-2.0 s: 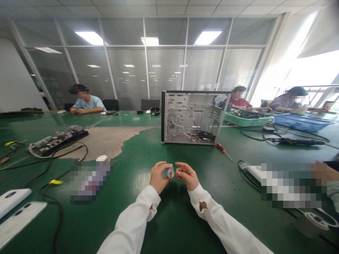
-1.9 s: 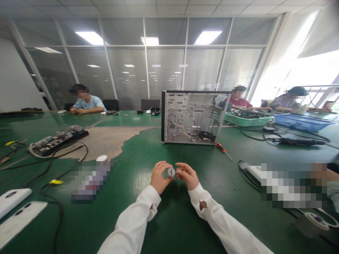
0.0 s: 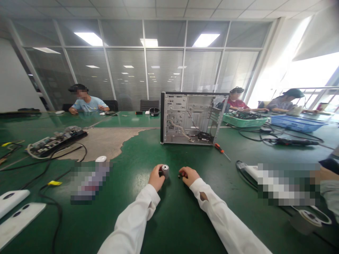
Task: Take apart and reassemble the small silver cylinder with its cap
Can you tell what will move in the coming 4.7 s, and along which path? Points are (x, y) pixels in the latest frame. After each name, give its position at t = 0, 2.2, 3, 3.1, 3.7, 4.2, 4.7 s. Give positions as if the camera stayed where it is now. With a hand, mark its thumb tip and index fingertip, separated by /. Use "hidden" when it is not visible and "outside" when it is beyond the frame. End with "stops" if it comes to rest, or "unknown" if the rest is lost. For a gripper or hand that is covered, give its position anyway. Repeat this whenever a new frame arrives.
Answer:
small silver cylinder: (165, 171) hidden (277, 205) stops
left hand: (162, 177)/(166, 167) (168, 177)/(172, 171) (166, 175)/(168, 170) stops

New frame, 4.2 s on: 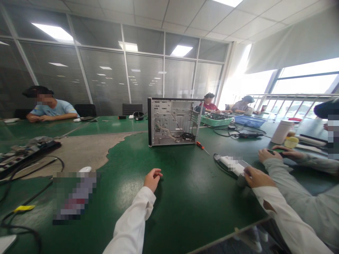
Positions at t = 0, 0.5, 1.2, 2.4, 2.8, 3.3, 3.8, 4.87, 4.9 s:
small silver cylinder: hidden hidden (229, 188) (160, 172) (161, 172) (162, 171) stops
right hand: (245, 173)/(245, 172) (247, 176)/(246, 172) (225, 188)/(226, 176) (165, 181)/(160, 168) (164, 183)/(162, 166) (162, 185)/(162, 166) (162, 183)/(162, 165) (162, 177)/(163, 165) (162, 177)/(163, 165)

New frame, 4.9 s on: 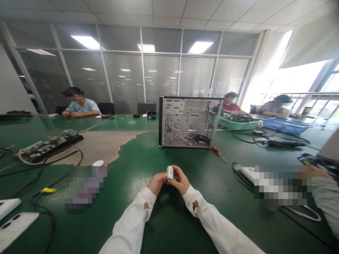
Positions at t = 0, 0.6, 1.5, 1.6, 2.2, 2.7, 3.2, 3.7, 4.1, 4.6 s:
left hand: (168, 175)/(172, 177) (168, 174)/(173, 175) (165, 173)/(171, 173) (165, 173)/(171, 173) (164, 173)/(175, 173) (171, 172)/(171, 173) (172, 178)/(168, 174) (168, 171)/(168, 171) (168, 172)/(173, 171) (173, 178)/(170, 171)
right hand: (169, 181)/(171, 168) (170, 179)/(170, 168) (167, 183)/(170, 167) (167, 184)/(170, 168) (167, 186)/(171, 168) (169, 183)/(174, 167) (169, 186)/(171, 168) (170, 187)/(171, 169) (170, 189)/(172, 170) (172, 186)/(170, 169)

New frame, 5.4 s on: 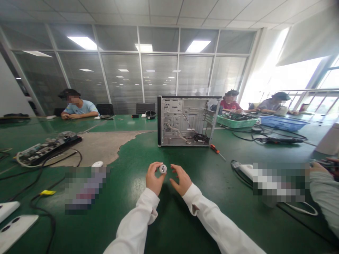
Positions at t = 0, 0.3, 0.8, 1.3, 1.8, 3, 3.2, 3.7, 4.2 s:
small silver cylinder: (163, 169) (166, 173) (169, 177) (167, 174) (162, 173) (170, 179) (173, 181) (254, 208) (290, 213)
small dark cap: (163, 169) (167, 171) (171, 175) (178, 167) (177, 176) hidden hidden (176, 176) (176, 176)
left hand: (165, 172)/(163, 165) (170, 179)/(168, 169) (174, 184)/(173, 175) (170, 179)/(170, 172) (162, 180)/(164, 169) (162, 181)/(166, 171) (164, 183)/(167, 171) stops
right hand: (173, 180)/(171, 166) (174, 177)/(172, 168) (173, 176)/(171, 174) (179, 169)/(177, 168) (178, 178)/(176, 175) (175, 180)/(175, 168) (174, 189)/(171, 176) (250, 214)/(252, 200) (280, 209)/(286, 199)

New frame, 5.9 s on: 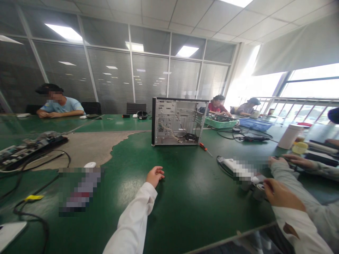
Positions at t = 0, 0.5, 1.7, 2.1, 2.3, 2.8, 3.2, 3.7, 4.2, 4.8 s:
small silver cylinder: (246, 184) (246, 184) (187, 175) (163, 171) (162, 171) (164, 171) (166, 172) stops
small dark cap: hidden hidden (188, 171) (163, 168) (162, 168) hidden hidden hidden hidden hidden
left hand: (161, 176)/(163, 169) (161, 176)/(163, 169) (162, 177)/(163, 169) (164, 179)/(165, 166) (165, 178)/(164, 168) (167, 177)/(164, 169) (166, 173)/(166, 169) (163, 169)/(166, 166) stops
right hand: (263, 185)/(264, 184) (263, 186)/(264, 187) (190, 177)/(185, 168) (165, 177)/(164, 165) (169, 178)/(166, 164) (168, 183)/(163, 166) (167, 184)/(166, 163) (165, 184)/(166, 165) (165, 185)/(166, 165) (165, 182)/(168, 168)

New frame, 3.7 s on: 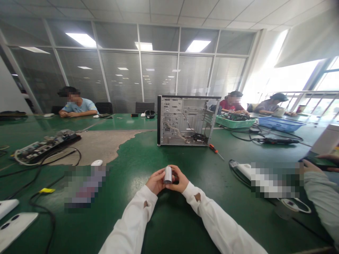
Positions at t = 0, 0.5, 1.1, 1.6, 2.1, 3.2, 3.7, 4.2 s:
left hand: (166, 172)/(170, 169) (164, 172)/(171, 169) (168, 172)/(167, 172) (168, 173)/(166, 171) (166, 172)/(168, 166) (172, 176)/(168, 171) (168, 171)/(171, 169) (174, 174)/(174, 171)

